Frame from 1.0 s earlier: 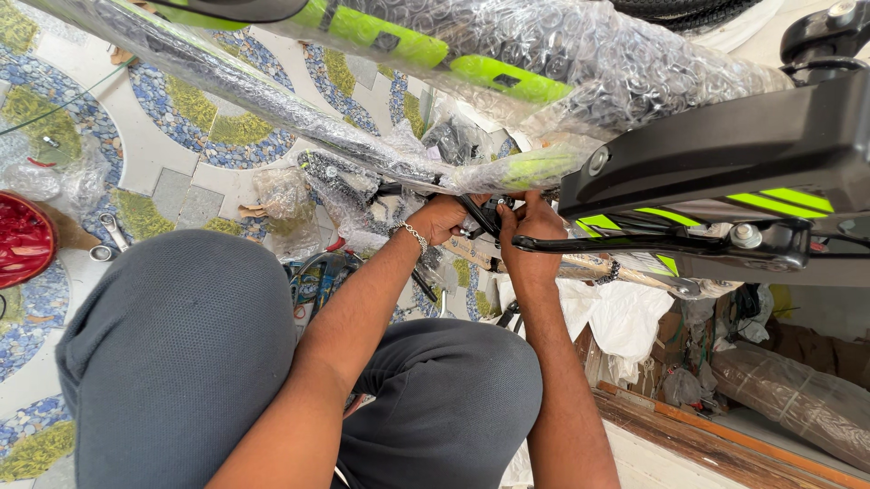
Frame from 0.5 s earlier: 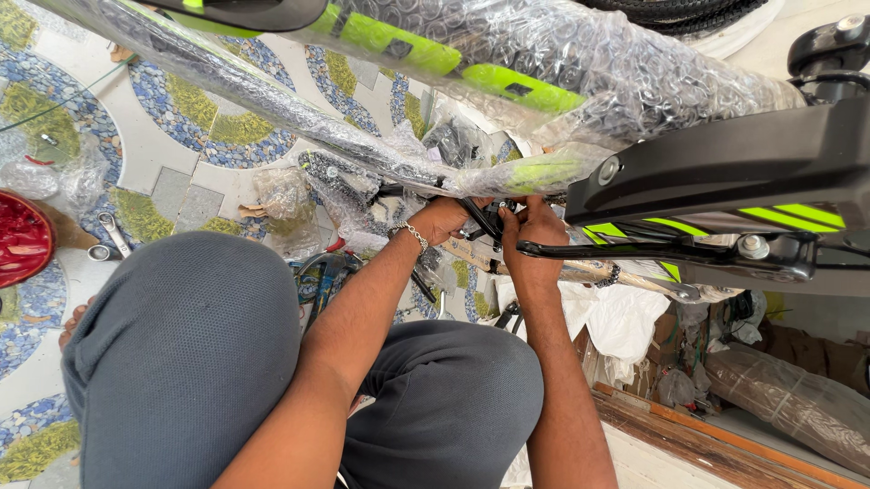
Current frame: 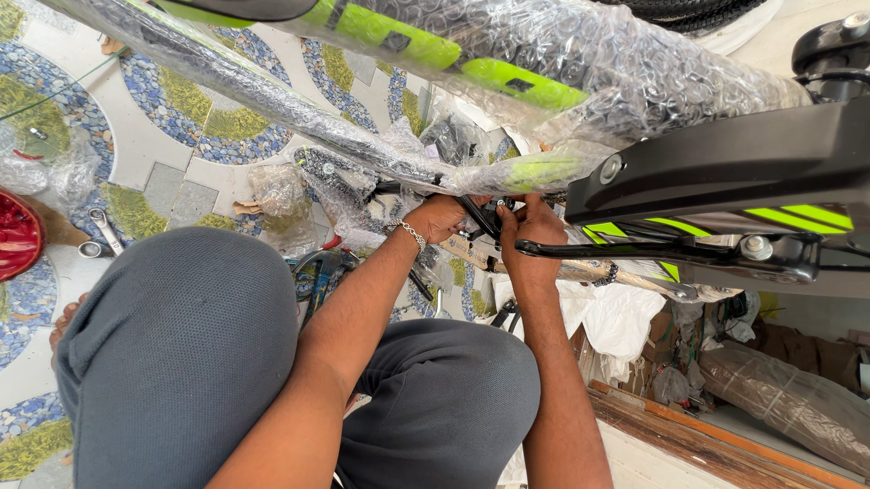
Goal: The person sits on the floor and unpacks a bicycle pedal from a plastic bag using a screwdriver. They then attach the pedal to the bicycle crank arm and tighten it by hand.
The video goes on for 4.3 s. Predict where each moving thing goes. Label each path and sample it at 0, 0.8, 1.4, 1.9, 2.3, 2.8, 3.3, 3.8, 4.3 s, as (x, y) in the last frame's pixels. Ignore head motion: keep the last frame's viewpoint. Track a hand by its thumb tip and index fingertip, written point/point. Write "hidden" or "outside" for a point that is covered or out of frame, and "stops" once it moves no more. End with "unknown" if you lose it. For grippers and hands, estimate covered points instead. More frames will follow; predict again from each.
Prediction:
left hand: (486, 196)/(484, 206) (489, 200)/(482, 210) (491, 201)/(488, 212) (495, 200)/(490, 212) (496, 200)/(493, 211) (499, 198)/(494, 210) (501, 196)/(498, 208) (503, 194)/(503, 206) (506, 193)/(504, 205)

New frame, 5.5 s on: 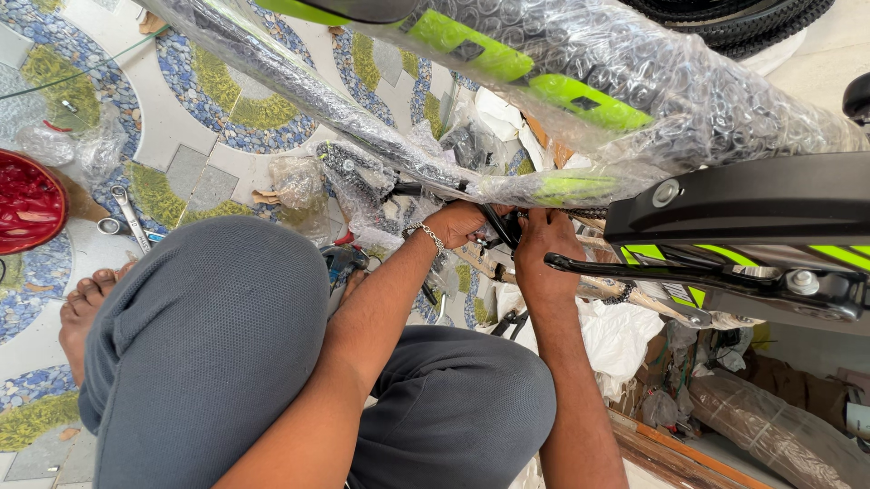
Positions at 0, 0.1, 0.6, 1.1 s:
right hand: (525, 223)/(534, 210) (524, 224)/(533, 209) (527, 225)/(535, 210) (538, 260)/(547, 249)

